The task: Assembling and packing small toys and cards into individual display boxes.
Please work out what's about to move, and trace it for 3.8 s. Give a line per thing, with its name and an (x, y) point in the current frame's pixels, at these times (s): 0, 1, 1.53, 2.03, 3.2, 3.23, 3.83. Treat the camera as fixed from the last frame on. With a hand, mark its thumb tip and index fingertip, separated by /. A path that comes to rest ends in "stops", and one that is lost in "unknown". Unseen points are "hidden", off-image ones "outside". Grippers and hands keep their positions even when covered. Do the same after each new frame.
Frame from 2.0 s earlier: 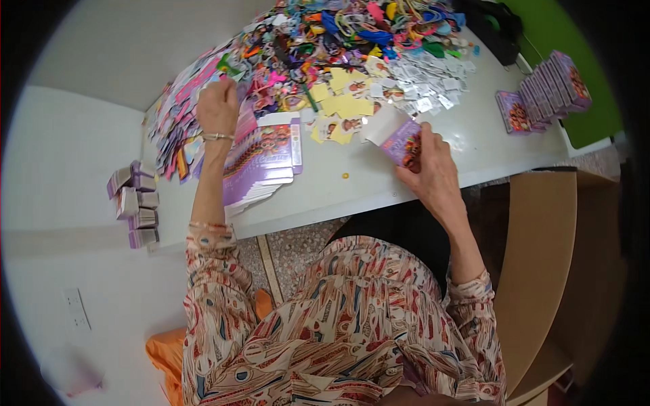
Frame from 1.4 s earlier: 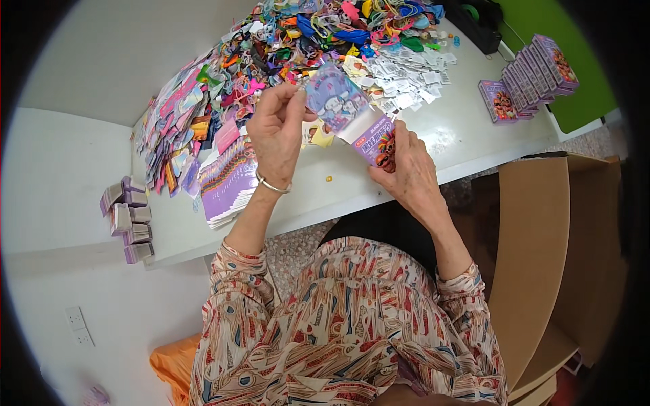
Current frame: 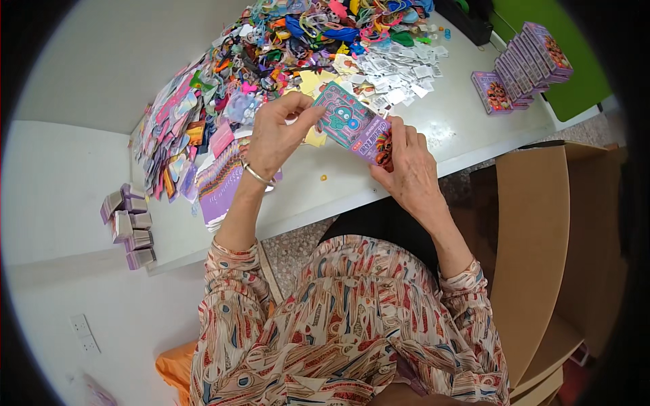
purple display box: (375, 142) (404, 135) (402, 136) (402, 135) (395, 135) (397, 135) (395, 130)
left hand: (319, 111)/(315, 110) (348, 90)/(337, 86) (354, 78)/(353, 75) (352, 76)/(355, 72) (386, 120)/(389, 110) (386, 119)/(389, 109) (335, 111)/(327, 98)
right hand: (378, 168)/(394, 121) (404, 161)/(425, 123) (403, 162)/(424, 123) (403, 160)/(422, 124) (394, 159)/(413, 127) stops

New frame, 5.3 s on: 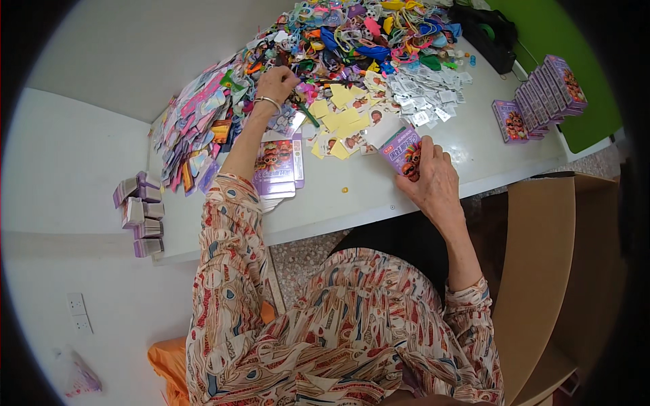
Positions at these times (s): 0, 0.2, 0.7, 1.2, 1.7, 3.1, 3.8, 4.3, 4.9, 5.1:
purple display box: (404, 153) (403, 153) (399, 150) (403, 154) (418, 146) (419, 163) (422, 167) (427, 162) (441, 167) (455, 142)
black hair tie with orange charm: hidden (285, 85) (329, 78) (385, 121) hidden hidden hidden hidden hidden hidden
left hand: (299, 82)/(291, 79) (289, 72)/(284, 75) (318, 57)/(320, 58) (385, 104)/(383, 106) (396, 126)/(395, 109) (402, 144)/(406, 135) (399, 161)/(410, 144) (402, 157)/(406, 144) (403, 159)/(406, 146) (419, 150)/(415, 128)
right hand: (407, 176)/(424, 147) (406, 176)/(423, 146) (398, 174)/(417, 147) (397, 179)/(419, 153) (404, 168)/(430, 141) (403, 180)/(428, 132) (404, 185)/(427, 140) (412, 179)/(438, 132) (411, 183)/(437, 134) (434, 160)/(462, 115)

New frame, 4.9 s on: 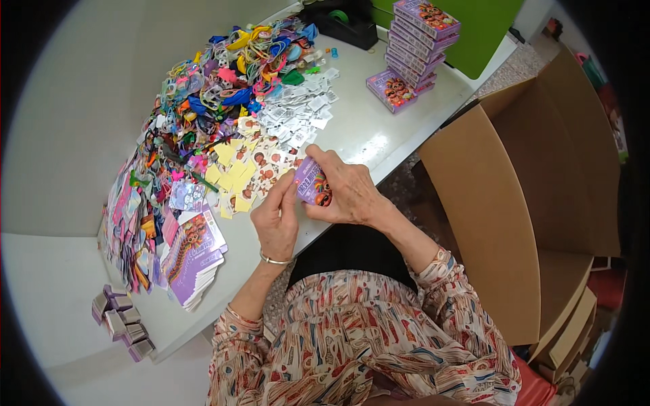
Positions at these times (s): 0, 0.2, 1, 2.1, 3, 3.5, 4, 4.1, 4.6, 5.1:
purple display box: (314, 183) (321, 150) (379, 84) (375, 95) stops
purple display box: (199, 235) (199, 235) (204, 240) (204, 244) (268, 218) (276, 230) (277, 223) (280, 221) (284, 222) (285, 226)
left hand: (293, 186)/(290, 173) (302, 171)/(292, 152) (198, 223)/(177, 208) (198, 231)/(181, 235) (248, 218)/(244, 197) (266, 244)/(257, 199) (275, 240)/(262, 197) (280, 240)/(266, 201) (259, 216)/(262, 202) (259, 223)/(261, 208)
right hand: (312, 203)/(312, 147) (324, 171)/(331, 115) (381, 89)/(383, 67) (285, 229)/(281, 196) (263, 237)/(258, 211) (278, 254)/(268, 226) (281, 247)/(267, 217) (283, 247)/(269, 217) (288, 247)/(274, 216) (290, 251)/(280, 221)

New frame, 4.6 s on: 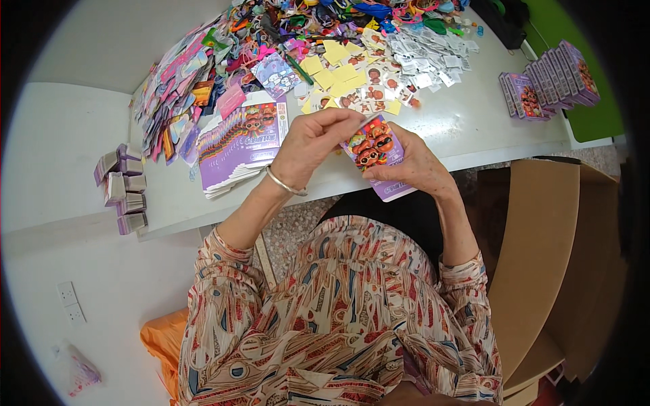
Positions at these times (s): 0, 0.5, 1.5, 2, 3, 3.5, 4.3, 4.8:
purple display box: (376, 150) (375, 155) (413, 127) (414, 120) (381, 111) (377, 120) (391, 111) (401, 112)
shiny lavender cartoon card: (275, 75) (275, 75) (275, 75) (275, 75) (326, 78) hidden hidden hidden
left hand: (355, 130)/(360, 119) (347, 138)/(356, 123) (372, 135)/(379, 131) (295, 104)/(285, 85) (300, 68)/(295, 68) (348, 112)/(345, 108) (365, 117)/(364, 102) (374, 118)/(370, 111)
right hand: (366, 177)/(364, 139) (368, 183)/(368, 147) (384, 158)/(413, 106) (407, 145)/(427, 99) (388, 139)/(402, 96) (385, 151)/(396, 105) (393, 137)/(410, 91) (403, 133)/(422, 92)

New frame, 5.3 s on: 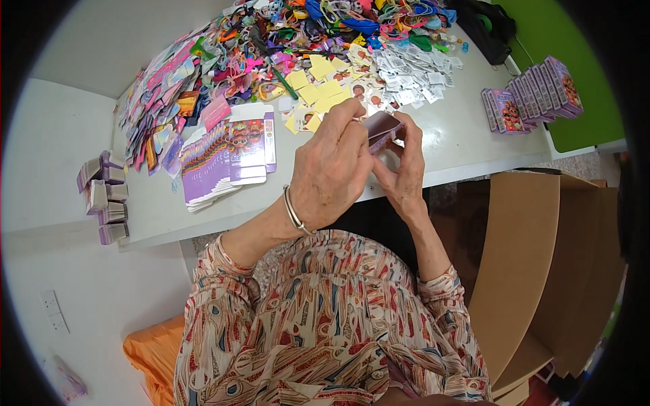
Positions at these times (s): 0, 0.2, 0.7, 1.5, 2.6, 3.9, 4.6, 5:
purple display box: (381, 132) (383, 136) (375, 137) (382, 127) (388, 129) (412, 135) (421, 132) (406, 124)
shiny lavender cartoon card: (378, 136) (377, 141) (360, 137) hidden hidden hidden hidden hidden
small white packet: hidden hidden hidden hidden hidden hidden (369, 65) (391, 95)
left hand: (362, 146)/(361, 137) (365, 157)/(359, 144) (343, 145)/(340, 139) (275, 81)/(285, 68) (309, 96)/(302, 95) (382, 84)/(383, 79) (366, 57)/(366, 56) (390, 86)/(392, 81)
right hand: (369, 153)/(395, 114) (372, 153)/(400, 115) (372, 159)/(402, 116) (380, 151)/(403, 111) (389, 154)/(408, 119) (408, 162)/(431, 129) (419, 158)/(440, 134) (407, 151)/(429, 127)

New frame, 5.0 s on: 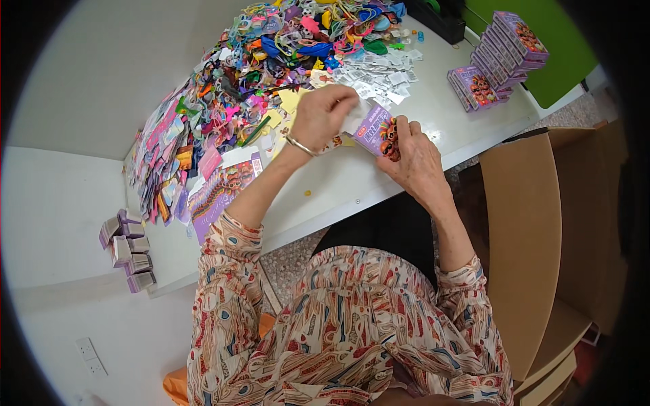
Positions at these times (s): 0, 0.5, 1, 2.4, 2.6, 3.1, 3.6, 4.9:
purple display box: (380, 133) (377, 131) (366, 137) (357, 144) (356, 147) (352, 148) (370, 138) (370, 158)
pale hair tie with yellow charm: hidden hidden hidden (252, 127) (257, 116) (334, 128) hidden hidden
left hand: (354, 102)/(356, 96) (319, 101)/(319, 93) (248, 136)/(247, 136) (246, 131)/(243, 126) (249, 111)/(251, 109) (327, 136)/(328, 131) (338, 141)/(335, 121) (356, 158)/(358, 144)
right hand: (387, 158)/(402, 129) (377, 155)/(394, 119) (367, 160)/(384, 120) (364, 171)/(374, 128) (363, 171)/(372, 130) (362, 174)/(372, 131) (365, 163)/(387, 128) (357, 170)/(374, 123)

